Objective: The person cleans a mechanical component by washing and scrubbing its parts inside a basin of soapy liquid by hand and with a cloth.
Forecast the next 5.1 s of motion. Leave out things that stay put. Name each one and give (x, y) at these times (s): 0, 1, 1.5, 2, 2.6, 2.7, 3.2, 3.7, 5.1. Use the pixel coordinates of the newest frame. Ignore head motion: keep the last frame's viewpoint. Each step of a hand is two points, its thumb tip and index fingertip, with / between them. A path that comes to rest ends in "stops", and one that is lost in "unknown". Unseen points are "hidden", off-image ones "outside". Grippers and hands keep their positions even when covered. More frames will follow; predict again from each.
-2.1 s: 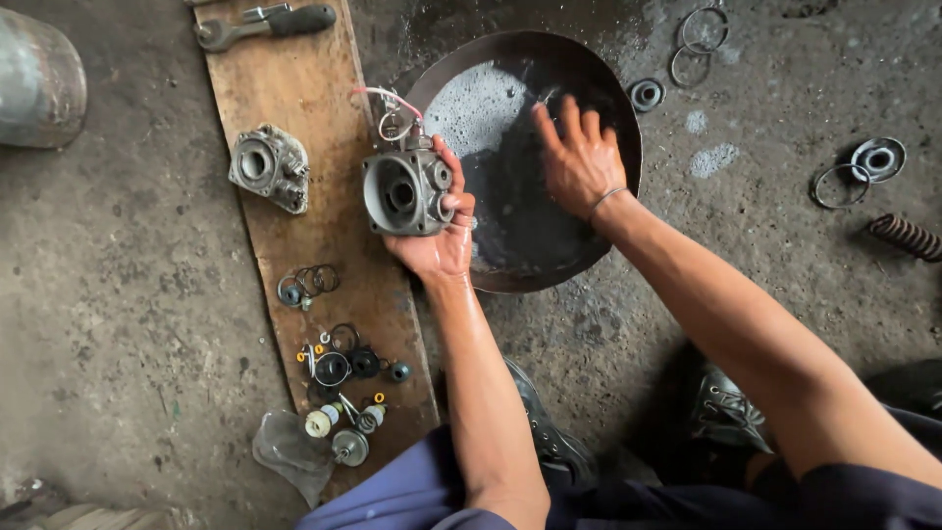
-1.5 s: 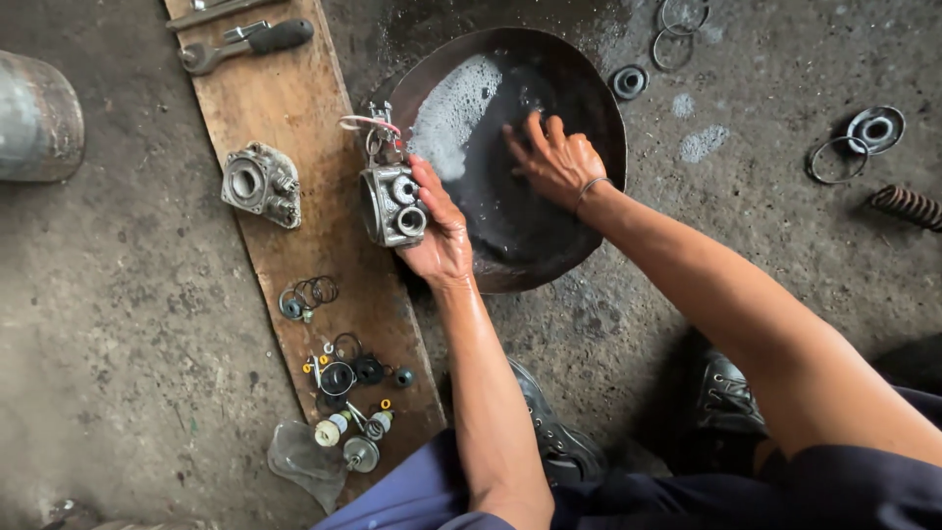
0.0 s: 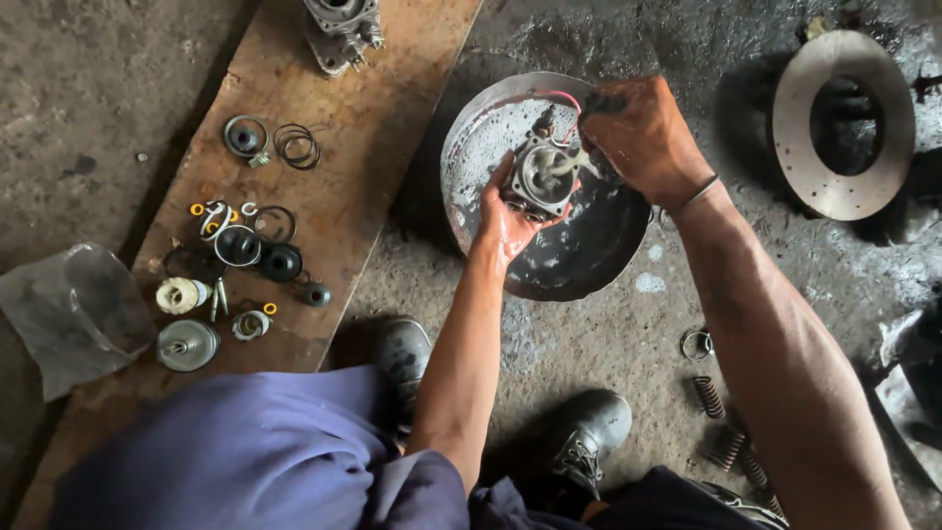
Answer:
dark wet cloth: (602, 112) (601, 182) hidden hidden hidden hidden hidden hidden hidden
left hand: (504, 152)/(553, 150) (508, 154)/(548, 149) (503, 155)/(548, 147) (510, 155)/(557, 150) (495, 153)/(533, 146) (497, 154)/(536, 147) (502, 155)/(537, 147) (529, 161)/(548, 140) (529, 153)/(552, 157)
right hand: (584, 127)/(585, 137) (598, 197)/(622, 159) (560, 254)/(573, 210) (557, 259)/(569, 215) (557, 261)/(567, 220) stops

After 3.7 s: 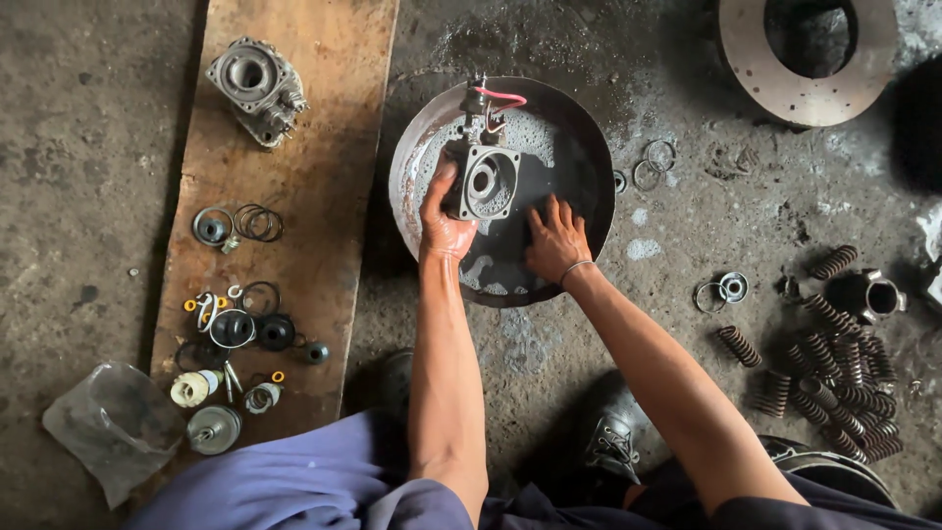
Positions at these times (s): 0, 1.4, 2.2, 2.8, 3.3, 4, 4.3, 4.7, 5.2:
metal valve body with red wire: (484, 178) (483, 177) (469, 177) (470, 173) (466, 187) (484, 187) (480, 180) (496, 179) (505, 178)
dark wet cloth: hidden hidden hidden hidden hidden hidden (573, 203) (543, 157) (481, 161)
left hand: (445, 168)/(464, 141) (448, 159)/(480, 154) (425, 166)/(458, 149) (425, 161)/(465, 144) (421, 178)/(478, 158) (442, 173)/(498, 155) (441, 174)/(488, 149) (457, 173)/(496, 151) (464, 172)/(505, 153)
right hand: (532, 254)/(531, 207) (529, 251)/(529, 210) (526, 254)/(528, 211) (542, 233)/(537, 194) (549, 197)/(541, 162) (534, 198)/(531, 179) (588, 166)/(560, 181) (537, 156)/(505, 126) (446, 161)/(445, 160)

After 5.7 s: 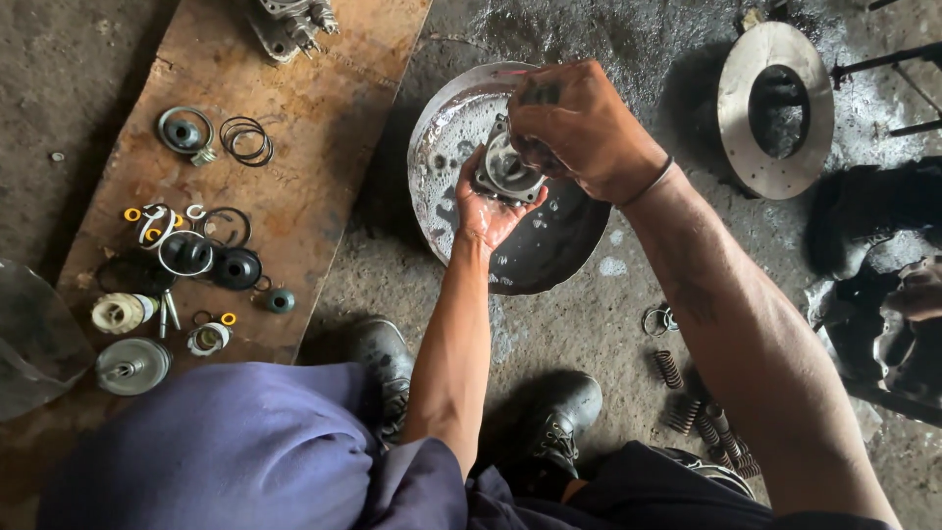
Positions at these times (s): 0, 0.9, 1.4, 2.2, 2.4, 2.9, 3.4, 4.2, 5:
dark wet cloth: (539, 135) (583, 175) (595, 168) (622, 152) (625, 138) (585, 123) (590, 140) hidden (569, 188)
right hand: (511, 124)/(517, 139) (580, 165)/(587, 156) (545, 204)/(548, 176) (625, 130)/(621, 113) (613, 115)/(602, 109) (559, 93)/(558, 111) (584, 117)/(582, 122) (549, 197)/(552, 160) (583, 155)/(561, 165)

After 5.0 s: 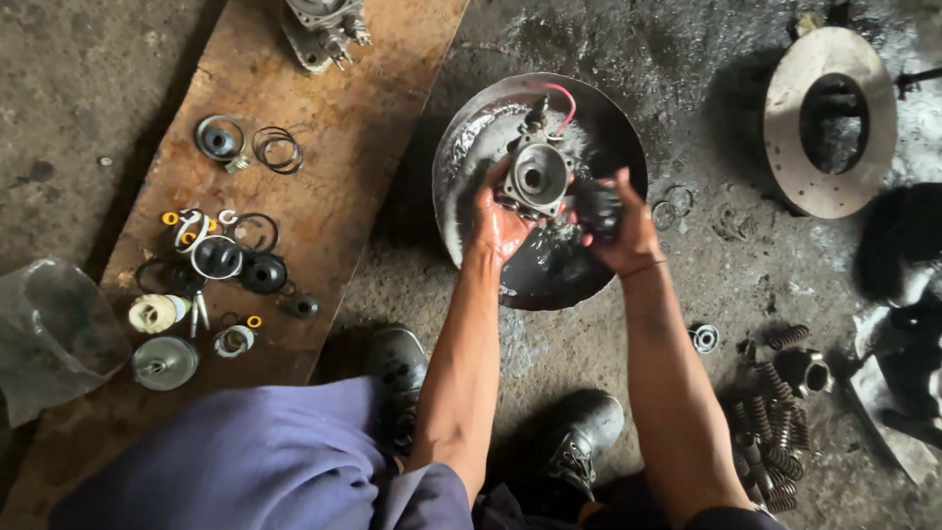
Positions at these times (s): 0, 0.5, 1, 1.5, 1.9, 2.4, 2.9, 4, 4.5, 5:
dark wet cloth: (596, 208) (667, 138) (602, 110) (603, 170) (614, 170) (633, 172) (662, 173) (611, 161) (575, 199) (549, 226)
left hand: (500, 156)/(537, 150) (502, 156)/(540, 147) (507, 157)/(547, 147) (503, 153)/(541, 145) (491, 153)/(533, 144) (498, 157)/(542, 150) (505, 157)/(548, 150) (515, 160)/(556, 153) (512, 158)/(556, 153) (544, 161)/(539, 152)
right hand: (614, 175)/(590, 183) (653, 105)/(660, 117) (574, 108)/(582, 120) (593, 170)/(615, 150) (552, 229)/(553, 188) (574, 189)/(560, 189) (676, 150)/(648, 124) (597, 145)/(596, 155) (581, 223)/(608, 192) (553, 247)/(569, 215)

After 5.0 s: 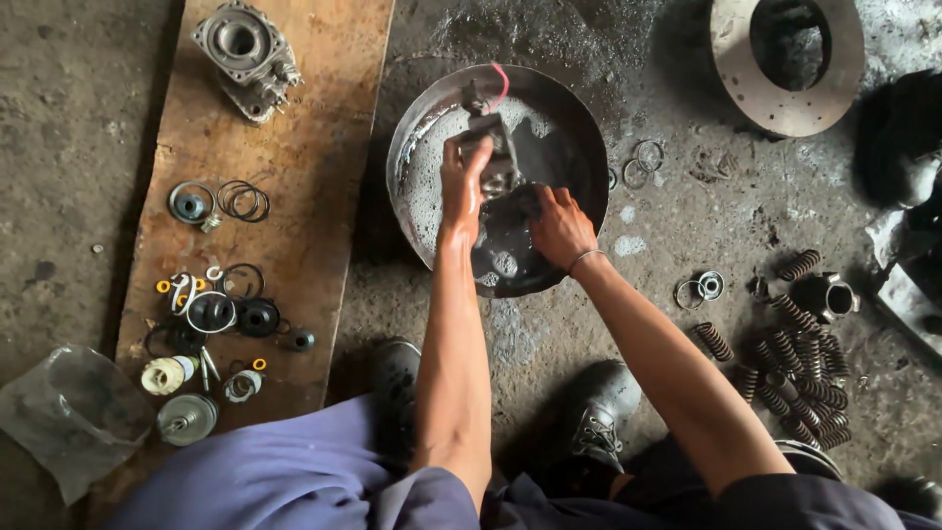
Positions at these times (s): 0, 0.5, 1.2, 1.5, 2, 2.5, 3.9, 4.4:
metal valve body with red wire: (489, 153) (505, 147) (535, 153) (537, 164) (514, 181) (502, 183) (475, 204) (494, 194)
dark wet cloth: (521, 203) (527, 202) hidden hidden hidden hidden (504, 210) (513, 224)
left hand: (484, 143)/(481, 136) (527, 159)/(496, 121) (553, 174)/(536, 113) (523, 133)/(505, 93) (502, 125)/(516, 130) (488, 121)/(507, 139) (478, 174)/(483, 172) (514, 197)/(502, 158)
right hand: (531, 222)/(538, 187) (531, 219)/(539, 185) (569, 153)/(533, 141) (574, 159)/(537, 148) (538, 171)/(505, 166) (535, 167)/(490, 180) (517, 215)/(504, 174) (512, 204)/(511, 214)

